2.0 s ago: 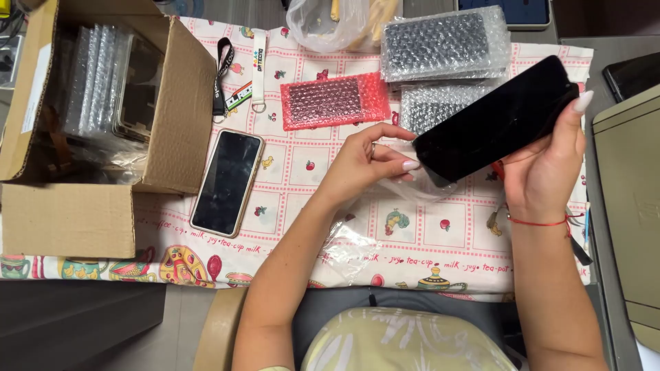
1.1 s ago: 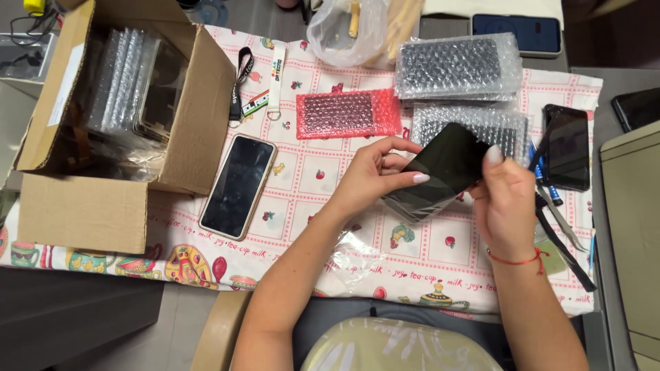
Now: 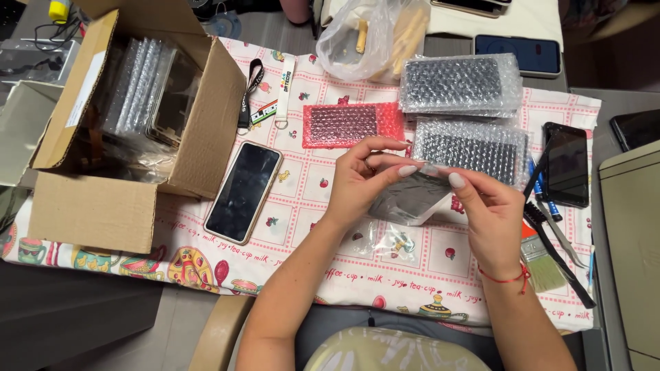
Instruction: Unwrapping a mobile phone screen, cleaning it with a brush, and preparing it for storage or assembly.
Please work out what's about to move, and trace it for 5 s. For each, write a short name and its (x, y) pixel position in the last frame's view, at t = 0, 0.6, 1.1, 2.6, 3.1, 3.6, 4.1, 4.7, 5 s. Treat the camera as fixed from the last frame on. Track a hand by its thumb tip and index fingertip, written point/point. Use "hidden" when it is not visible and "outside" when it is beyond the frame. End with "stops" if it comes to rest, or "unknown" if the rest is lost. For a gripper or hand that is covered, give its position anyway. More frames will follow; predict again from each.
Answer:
black phone screen: (415, 194) (427, 187) (408, 184) (408, 206) (426, 198) (429, 186) (435, 182) (439, 203) (444, 218)
clear plastic sleeve: (415, 194) (434, 171) (413, 174) (414, 186) (427, 185) (433, 177) (440, 170) (440, 192) (445, 201)
left hand: (413, 170)/(408, 145) (408, 170)/(410, 160) (398, 155)/(396, 152) (392, 159)/(379, 151) (411, 173)/(397, 130) (406, 171)/(417, 166) (410, 174)/(420, 158) (409, 204)/(417, 188) (409, 218)/(419, 203)
right hand: (452, 174)/(445, 166) (489, 134)/(474, 134) (437, 160)/(440, 160) (444, 156)/(450, 149) (454, 171)/(489, 149) (461, 172)/(463, 172) (461, 178)/(470, 171) (465, 212)/(475, 206) (467, 231)/(482, 223)

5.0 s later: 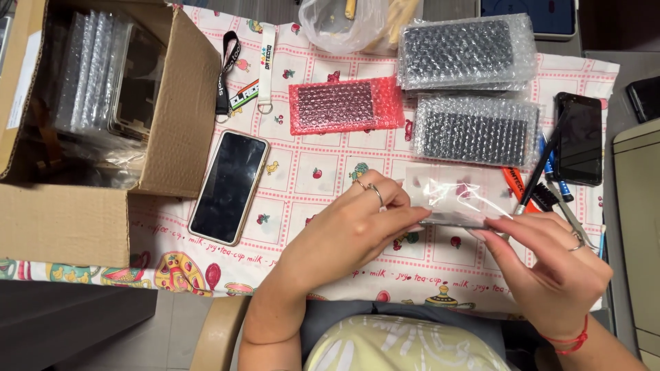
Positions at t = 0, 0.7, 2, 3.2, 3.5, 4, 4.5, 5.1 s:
black phone screen: (454, 221) (450, 219) (341, 108) hidden hidden (331, 100) stops
clear plastic sleeve: (454, 202) (450, 216) (340, 106) hidden hidden (330, 99) stops
stack of bubble-wrapped screens: (95, 70) (95, 70) (95, 70) (95, 70) (95, 70) (95, 70) (106, 96) (129, 90)
plastic-wrapped phone frames: (136, 82) (136, 82) (136, 82) (133, 100) (139, 112) (156, 126) stops
left hand: (415, 225)/(425, 208) (409, 217)/(414, 214) (317, 108)/(319, 113) (373, 135)/(367, 137) (366, 140)/(357, 139) (376, 134)/(380, 133) (374, 136)/(378, 132) (365, 137)/(364, 136)
right hand: (478, 232)/(495, 223) (485, 234)/(490, 227) (382, 121)/(377, 129) (156, 102)/(115, 81) (147, 93)/(140, 96) (154, 70)/(151, 92) (142, 116)/(81, 97) (143, 104)/(122, 107)

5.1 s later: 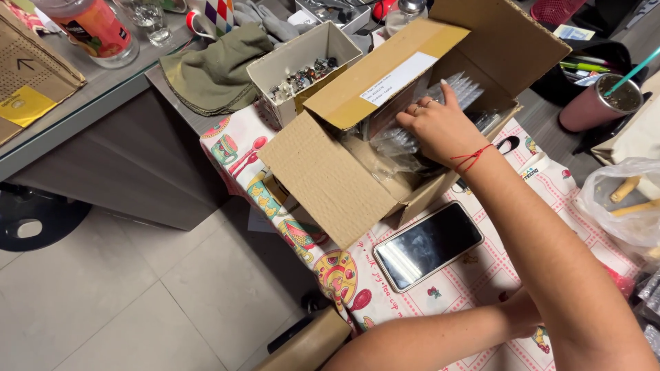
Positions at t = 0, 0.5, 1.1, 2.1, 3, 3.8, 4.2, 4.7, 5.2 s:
stack of bubble-wrapped screens: (425, 118) (521, 150) (625, 356) (616, 357) (601, 345) stops
clear bubble wrap pouch: hidden hidden (643, 365) (636, 367) outside outside outside (658, 333) (622, 339)
left hand: (568, 300)/(570, 299) (581, 305)/(582, 301) (658, 350)/(640, 322) outside outside outside outside (602, 343)/outside outside/(642, 338)
right hand: (424, 134)/(408, 124) (496, 190)/(482, 182) outside outside outside outside outside outside outside

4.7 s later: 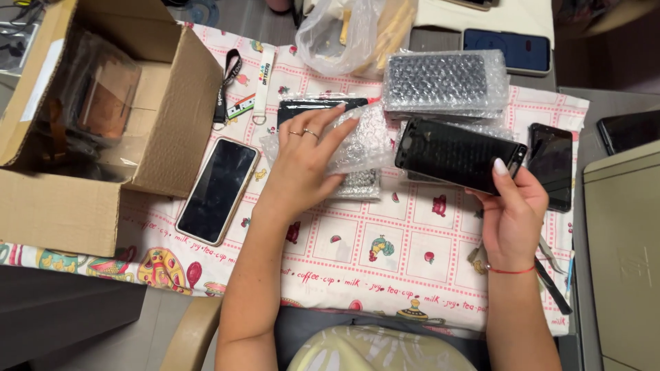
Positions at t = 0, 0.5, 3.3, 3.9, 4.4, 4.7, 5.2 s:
clear bubble wrap pouch: (335, 142) (337, 162) (334, 168) stops
cracked gold-edged phone screen: (459, 156) (463, 159) (386, 248) stops
long thin black paintbrush: (517, 185) (517, 185) (517, 185) (508, 197) (510, 179) (502, 256) (506, 294)
left hand: (338, 175)/(353, 122) (367, 195)/(367, 147) (357, 353)/(366, 330) outside (363, 307)/(359, 265) (349, 310)/(352, 262) (346, 296)/(354, 278)
right hand: (497, 166)/(495, 178) (503, 166)/(499, 167) (610, 341)/(578, 337) (470, 231)/(485, 245) (480, 236)/(489, 237) (448, 232)/(458, 230) (442, 238)/(419, 254)

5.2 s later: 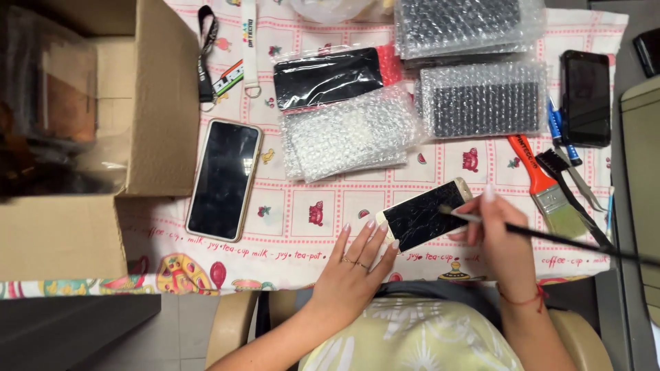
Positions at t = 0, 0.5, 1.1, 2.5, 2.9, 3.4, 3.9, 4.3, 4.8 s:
cracked gold-edged phone screen: (425, 215) (416, 199) stops
long thin black paintbrush: (552, 238) (516, 268) (514, 247) (524, 266) (519, 293) (541, 222) (565, 226) (573, 205) (544, 186)
left hand: (388, 267)/(394, 248) (386, 267)/(401, 250) (387, 268)/(398, 249) (387, 269)/(395, 250) (388, 265)/(393, 248) (390, 273)/(398, 246) (373, 265)/(401, 245) (378, 265)/(401, 246) (383, 267)/(401, 246)
right hand: (488, 192)/(461, 212) (463, 204)/(449, 193) (405, 204)/(419, 224) (421, 211)/(432, 231) (430, 222)/(435, 237) (453, 204)/(454, 222) (463, 180)/(464, 200) (454, 180)/(459, 201) (433, 178)/(443, 195)

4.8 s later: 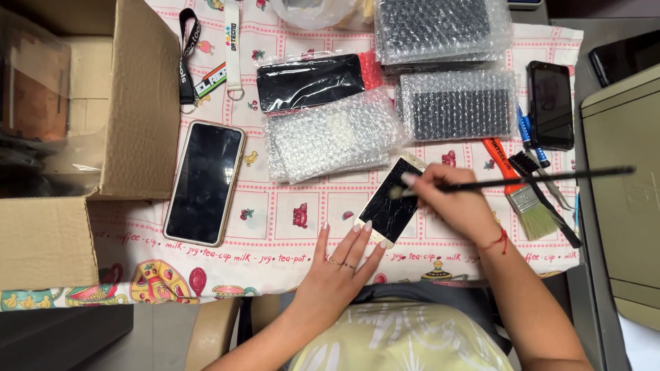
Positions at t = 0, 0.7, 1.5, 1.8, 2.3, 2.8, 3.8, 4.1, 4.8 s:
cracked gold-edged phone screen: (396, 200) (397, 197) (382, 224) (377, 225) (377, 221) (389, 226) (386, 217) stops
long thin black paintbrush: (514, 181) (554, 187) (426, 227) (445, 255) (475, 260) (525, 252) (501, 254) (496, 253) (475, 266)
left hand: (365, 266)/(382, 245) (366, 266)/(381, 245) (378, 272)/(368, 240) (355, 259)/(353, 247) (360, 258)/(343, 219) (375, 274)/(355, 237) (376, 272)/(374, 259) (374, 274)/(374, 258) (370, 280)/(376, 260)
right hand: (412, 177)/(421, 194) (472, 153)/(477, 174) (437, 212)/(441, 205) (439, 215)/(454, 211) (450, 198)/(444, 203) (440, 201)/(436, 197) (408, 221)/(411, 232) (405, 213)/(409, 227) (406, 212)/(405, 225)

